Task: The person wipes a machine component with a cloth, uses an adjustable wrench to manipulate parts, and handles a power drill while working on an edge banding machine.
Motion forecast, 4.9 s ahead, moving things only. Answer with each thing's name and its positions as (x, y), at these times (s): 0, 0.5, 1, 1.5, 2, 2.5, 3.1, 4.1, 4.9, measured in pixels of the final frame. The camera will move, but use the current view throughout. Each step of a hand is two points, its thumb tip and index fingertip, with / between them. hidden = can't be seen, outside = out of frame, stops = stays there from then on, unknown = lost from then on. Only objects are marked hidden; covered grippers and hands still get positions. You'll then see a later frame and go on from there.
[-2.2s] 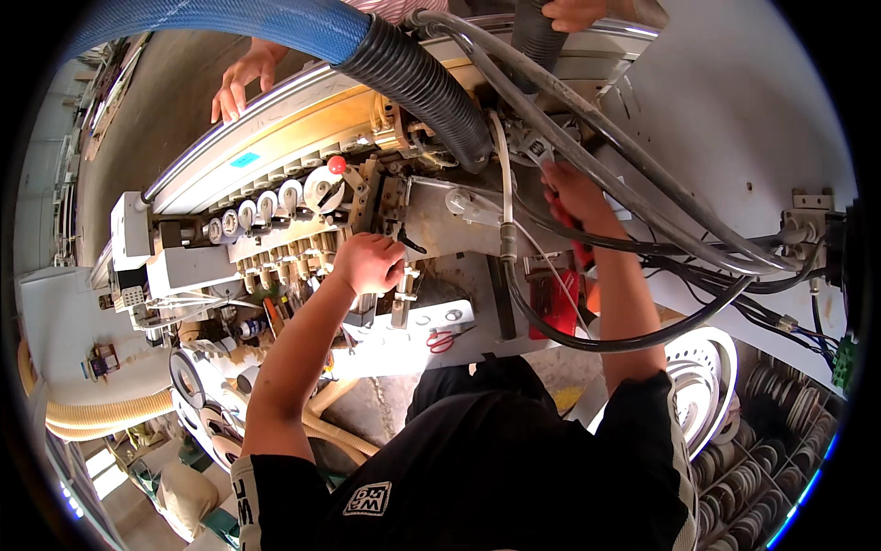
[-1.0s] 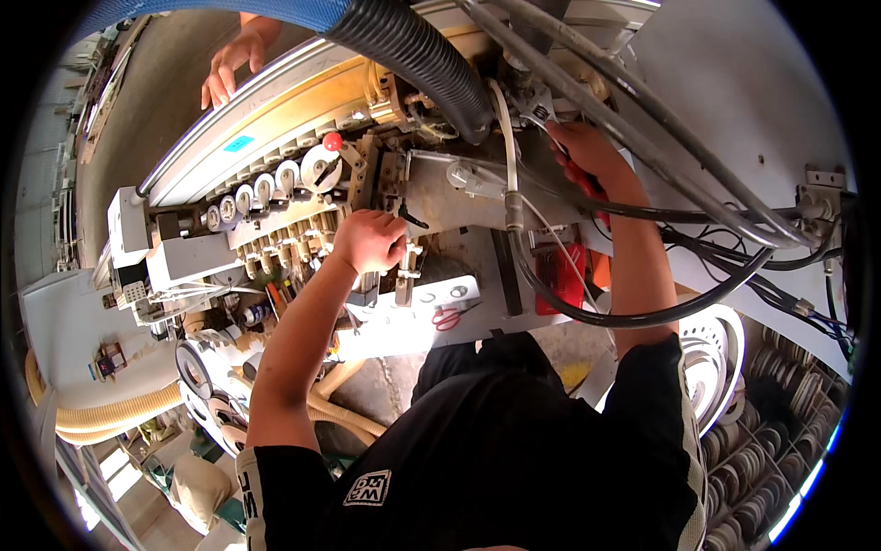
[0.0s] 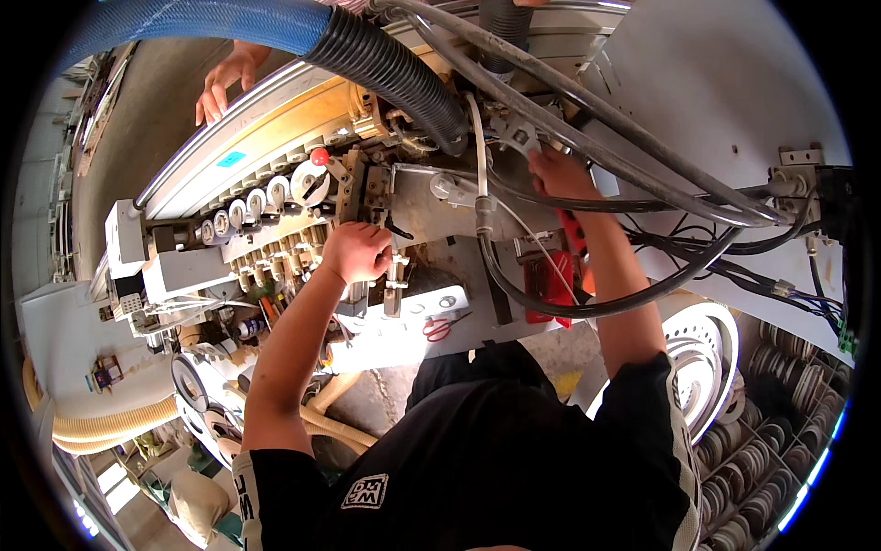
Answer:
red-handled adjustable wrench: (551, 190) (566, 144) (476, 194) (555, 157) (457, 185) (555, 184) (515, 195) (576, 150) (508, 194)
right hand: (526, 158)/(532, 175) (536, 103)/(540, 128) (475, 160)/(472, 165) (529, 124)/(542, 150) (462, 149)/(457, 151) (533, 143)/(538, 170) (503, 143)/(499, 167) (543, 122)/(563, 144) (485, 155)/(482, 161)

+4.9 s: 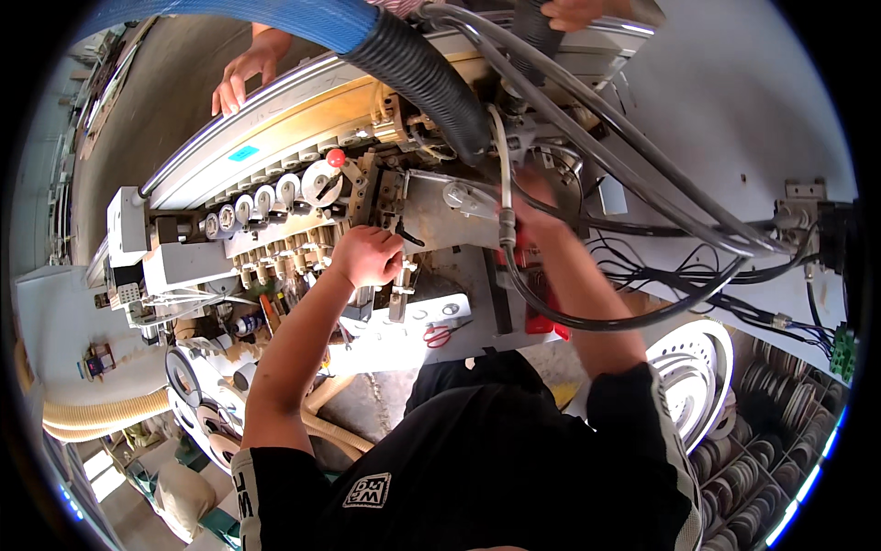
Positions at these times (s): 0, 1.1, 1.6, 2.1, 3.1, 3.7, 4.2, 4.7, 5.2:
red-handled adjustable wrench: (523, 207) (594, 172) (519, 217) (562, 217) (517, 216) (582, 162) (497, 216) (571, 188) (481, 219)
right hand: (503, 167)/(499, 173) (563, 136)/(576, 160) (511, 158)/(500, 170) (542, 174)/(541, 191) (524, 176)/(513, 188) (550, 133)/(563, 163) (501, 176)/(495, 182) (555, 153)/(559, 174) (493, 175)/(489, 190)

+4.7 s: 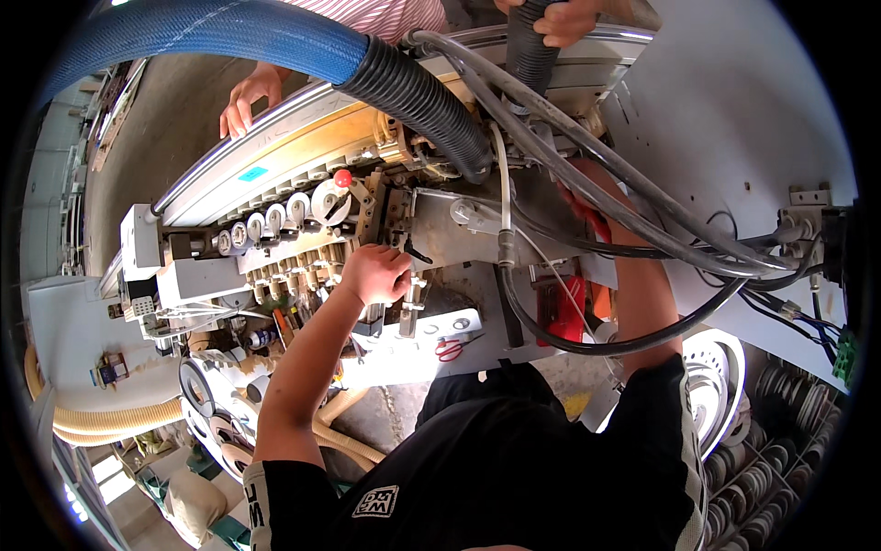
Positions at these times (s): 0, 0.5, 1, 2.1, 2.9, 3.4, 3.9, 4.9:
red-handled adjustable wrench: (575, 201) (487, 235) (566, 216) (569, 187) (575, 175) (548, 215) (524, 227) (576, 188)
right hand: (558, 167)/(563, 187) (497, 191)/(494, 205) (549, 164)/(553, 195) (536, 141)/(550, 169) (547, 144)/(559, 161) (535, 164)/(531, 180) (519, 180)/(508, 189) (544, 149)/(556, 170)

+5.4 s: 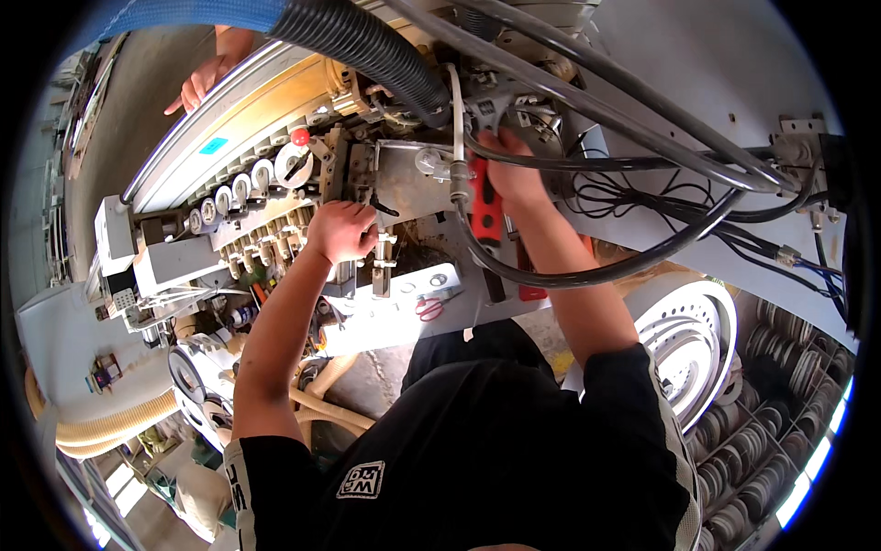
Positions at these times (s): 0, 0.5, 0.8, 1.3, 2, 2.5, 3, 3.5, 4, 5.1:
red-handled adjustable wrench: (483, 176) (550, 138) (551, 131) (474, 173) (563, 121) (542, 145) (514, 198) (552, 138) (502, 164) (533, 150)
right hand: (483, 134)/(477, 141) (522, 104)/(530, 125) (520, 98)/(527, 119) (476, 138)/(472, 145) (536, 93)/(537, 110) (522, 109)/(520, 124) (504, 156)/(501, 166) (530, 108)/(529, 123) (488, 125)/(485, 129) (509, 111)/(509, 126)

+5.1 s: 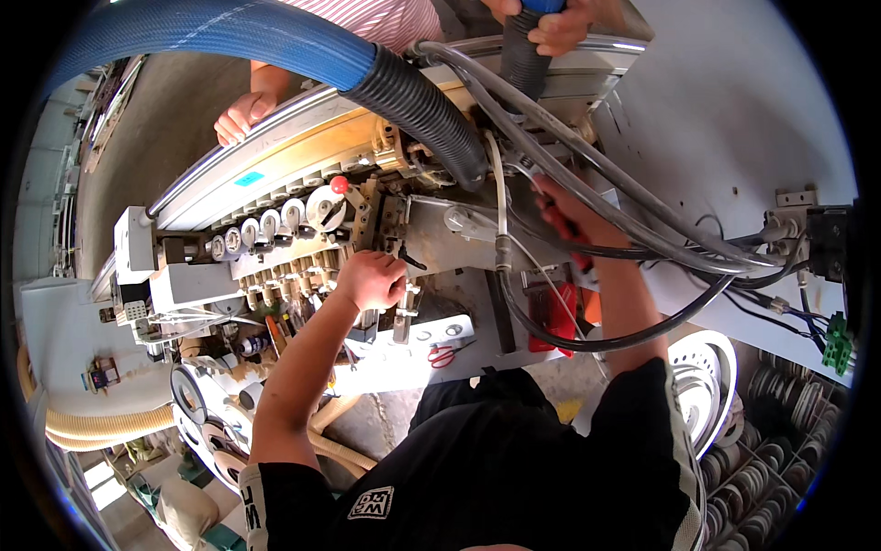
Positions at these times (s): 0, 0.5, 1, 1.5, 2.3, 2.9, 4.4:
red-handled adjustable wrench: (556, 214) (499, 250) (571, 203) (513, 227) (579, 204) (557, 208) (583, 237)
right hand: (537, 176)/(536, 190) (505, 209)/(498, 215) (553, 175)/(554, 187) (509, 183)/(503, 190) (557, 167)/(558, 185) (541, 169)/(542, 183) (572, 195)/(569, 209)

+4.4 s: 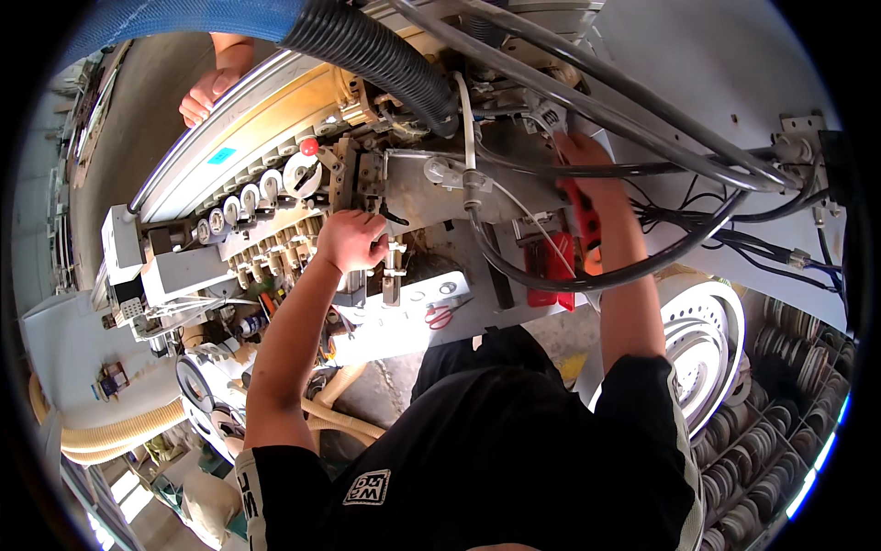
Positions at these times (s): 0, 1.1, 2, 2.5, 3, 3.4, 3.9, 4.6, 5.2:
red-handled adjustable wrench: (570, 179) (306, 252) (322, 262) (323, 258) (358, 287) (341, 358) (354, 361) (406, 369) (427, 326)
left hand: (381, 234)/(377, 230) (338, 258)/(332, 264) (350, 264)/(343, 269) (349, 259)/(343, 267) (385, 300)/(377, 303) (366, 364)/(364, 367) (373, 370)/(371, 372) (415, 394)/(403, 390) (442, 355)/(435, 346)
right hand: (554, 135)/(553, 150) (495, 103)/(506, 103) (515, 111)/(516, 112) (531, 199)/(526, 193) (518, 273)/(513, 270) (500, 319)/(498, 318) (484, 313)/(487, 318) (477, 310)/(480, 306) (485, 297)/(488, 297)

